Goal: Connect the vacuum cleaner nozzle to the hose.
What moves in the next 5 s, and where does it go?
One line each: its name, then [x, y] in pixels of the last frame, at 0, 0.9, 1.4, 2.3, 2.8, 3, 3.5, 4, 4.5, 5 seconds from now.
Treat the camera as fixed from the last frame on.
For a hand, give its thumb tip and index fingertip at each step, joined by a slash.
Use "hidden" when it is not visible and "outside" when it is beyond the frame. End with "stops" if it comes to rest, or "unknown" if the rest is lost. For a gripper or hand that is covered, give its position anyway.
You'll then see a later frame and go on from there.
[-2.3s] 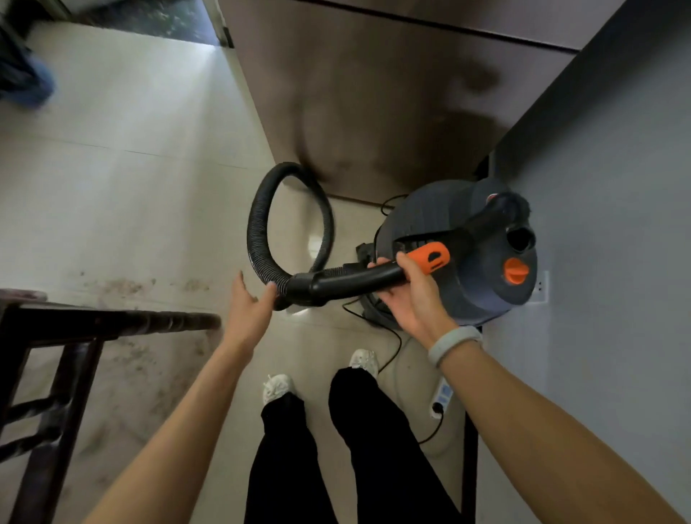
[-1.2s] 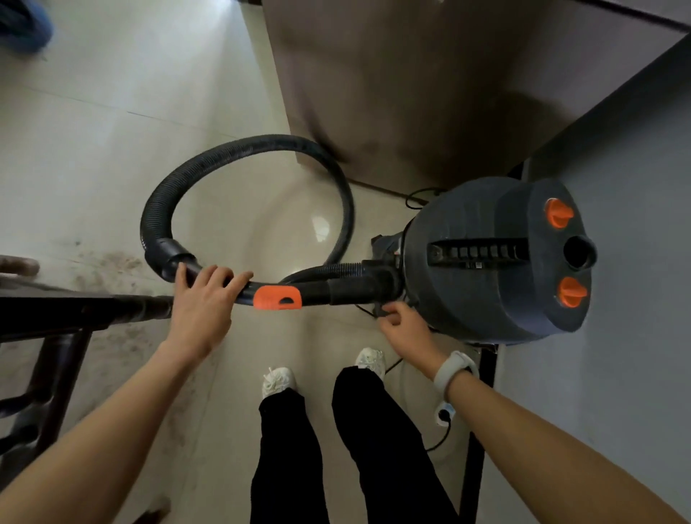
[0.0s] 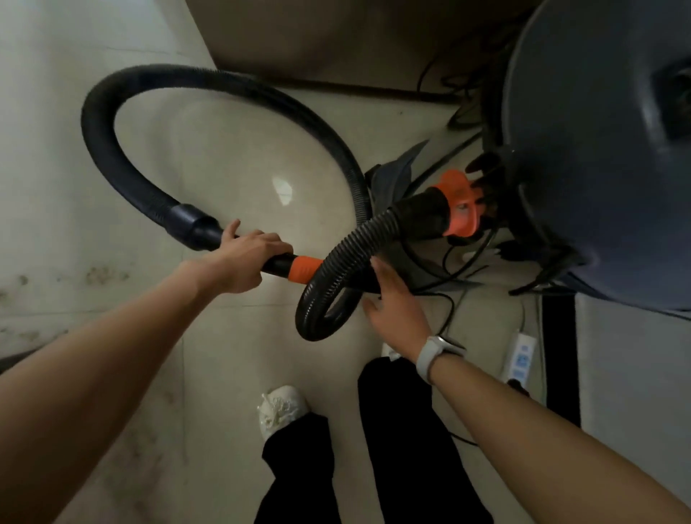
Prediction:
black vacuum hose with orange-trimmed handle and brush nozzle: [292, 267] [360, 351] [438, 435] outside hidden hidden hidden hidden hidden hidden
left hand: [257, 265]/[292, 249] [337, 332]/[331, 294] [436, 441]/[443, 387] outside/[564, 465] unknown
right hand: [362, 298]/[370, 254] [397, 400]/[414, 379] [505, 507]/[522, 447] outside unknown

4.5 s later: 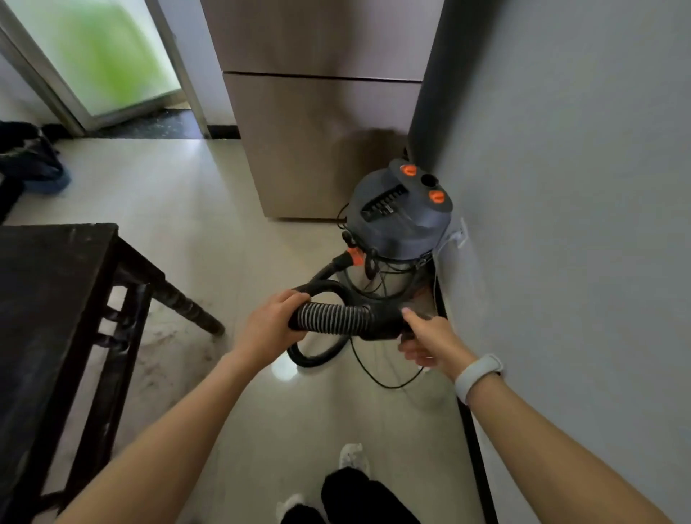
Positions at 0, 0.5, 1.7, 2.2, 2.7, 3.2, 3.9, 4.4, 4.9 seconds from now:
black vacuum hose with orange-trimmed handle and brush nozzle: [383, 321] outside outside [278, 496] [381, 350] [446, 113] [379, 114] [357, 152] [368, 161]
left hand: [305, 327]/[310, 297] [274, 472]/[253, 422] outside outside [279, 495]/[289, 433] [332, 215]/[322, 193] [330, 148]/[332, 146] [362, 135]/[359, 139] [374, 151]/[372, 150]
right hand: [399, 310]/[401, 333] outside/[305, 513] outside [343, 466]/[346, 456] [353, 352]/[359, 353] [410, 122]/[418, 124] [358, 125]/[365, 125] [368, 173]/[366, 173] [433, 194]/[443, 196]

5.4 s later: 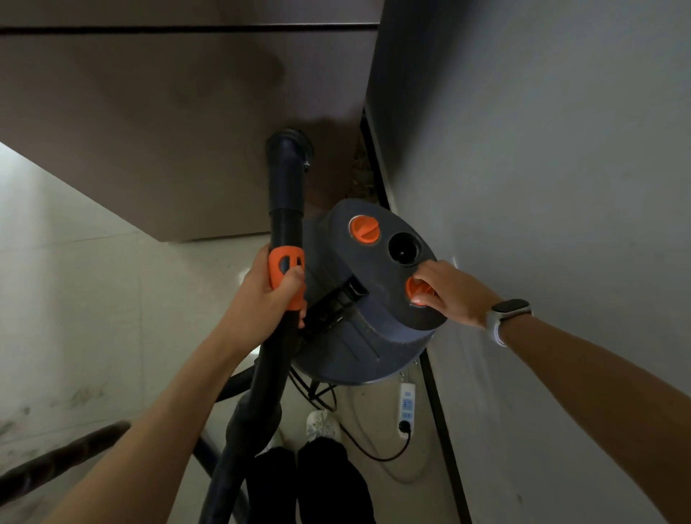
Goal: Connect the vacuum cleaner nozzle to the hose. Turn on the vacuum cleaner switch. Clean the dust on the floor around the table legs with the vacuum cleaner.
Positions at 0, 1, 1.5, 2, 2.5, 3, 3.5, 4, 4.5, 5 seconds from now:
black vacuum hose with orange-trimmed handle and brush nozzle: [287, 290] [274, 290] [267, 290] [220, 297] outside outside outside outside outside outside
left hand: [303, 264]/[299, 251] [289, 268]/[285, 248] [279, 267]/[271, 247] [219, 266]/[212, 254] outside outside outside outside outside outside
right hand: [413, 295]/[416, 282] [367, 233]/[361, 218] [365, 227]/[364, 219] [259, 331]/[253, 306] outside outside outside outside outside outside

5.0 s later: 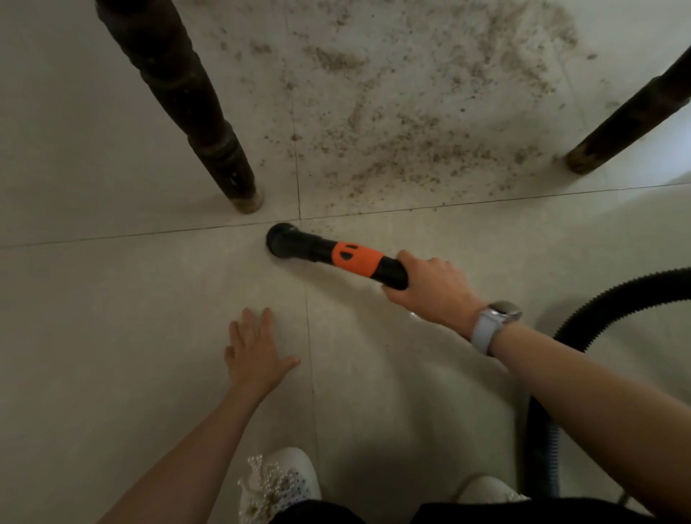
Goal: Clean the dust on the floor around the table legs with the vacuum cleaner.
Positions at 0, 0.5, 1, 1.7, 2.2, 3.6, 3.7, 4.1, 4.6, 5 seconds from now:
black vacuum hose with orange-trimmed handle and brush nozzle: [371, 264] [417, 276] [283, 333] [421, 385] [522, 430] [403, 252] [413, 255] [473, 262] [542, 264] [588, 269]
left hand: [296, 352]/[260, 305] [296, 352]/[261, 305] [230, 333]/[256, 333] [388, 350]/[377, 358] [497, 387]/[474, 395] [406, 230]/[400, 240] [417, 231]/[412, 242] [481, 245]/[476, 256] [556, 241]/[531, 259] [610, 256]/[572, 268]
right hand: [381, 281]/[395, 265] [424, 298]/[437, 290] [302, 342]/[315, 321] [460, 436]/[463, 421] [571, 514]/[571, 492] [447, 307]/[452, 293] [455, 309]/[461, 296] [510, 326]/[522, 319] [565, 336]/[576, 333] [584, 340]/[595, 342]

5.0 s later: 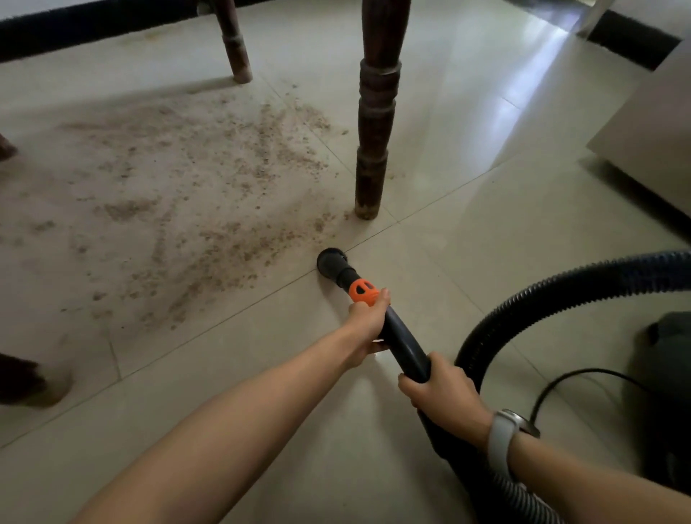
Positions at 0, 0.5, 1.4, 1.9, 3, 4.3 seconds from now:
black vacuum hose with orange-trimmed handle and brush nozzle: [378, 307] [464, 330] [390, 278] [386, 282] [288, 316] [139, 364]
left hand: [386, 289]/[377, 306] [474, 313]/[472, 330] [403, 276]/[395, 289] [393, 275]/[393, 290] [294, 308]/[299, 320] [145, 355]/[170, 362]
right hand: [395, 375]/[411, 369] [461, 403]/[481, 405] [390, 334]/[396, 337] [393, 335]/[407, 350] [305, 372]/[326, 384] [173, 409]/[203, 394]

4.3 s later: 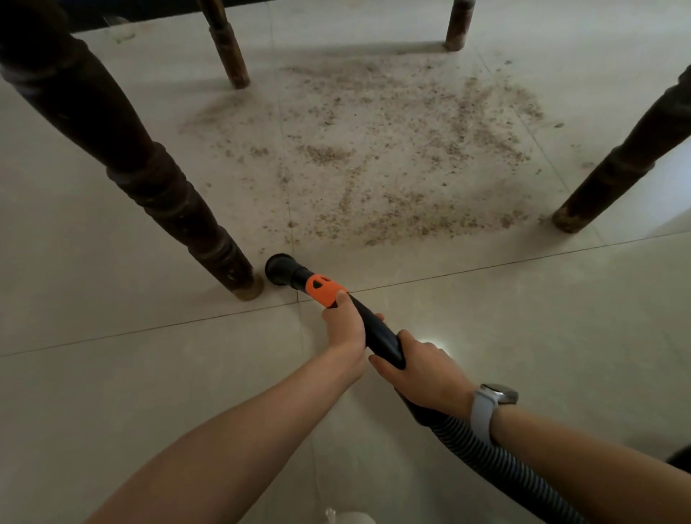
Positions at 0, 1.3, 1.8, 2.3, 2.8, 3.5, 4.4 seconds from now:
black vacuum hose with orange-trimmed handle and brush nozzle: [339, 299] [353, 295] [359, 280] [359, 290] [298, 336] [344, 326] [355, 286]
left hand: [342, 292]/[349, 305] [361, 287]/[362, 297] [371, 268]/[370, 281] [370, 283]/[369, 294] [314, 322]/[317, 328] [358, 313]/[359, 325] [360, 269]/[354, 286]
right hand: [368, 352]/[393, 350] [386, 345]/[403, 344] [387, 322]/[405, 339] [388, 335]/[403, 348] [346, 370]/[363, 349] [392, 365]/[408, 347] [382, 327]/[397, 323]

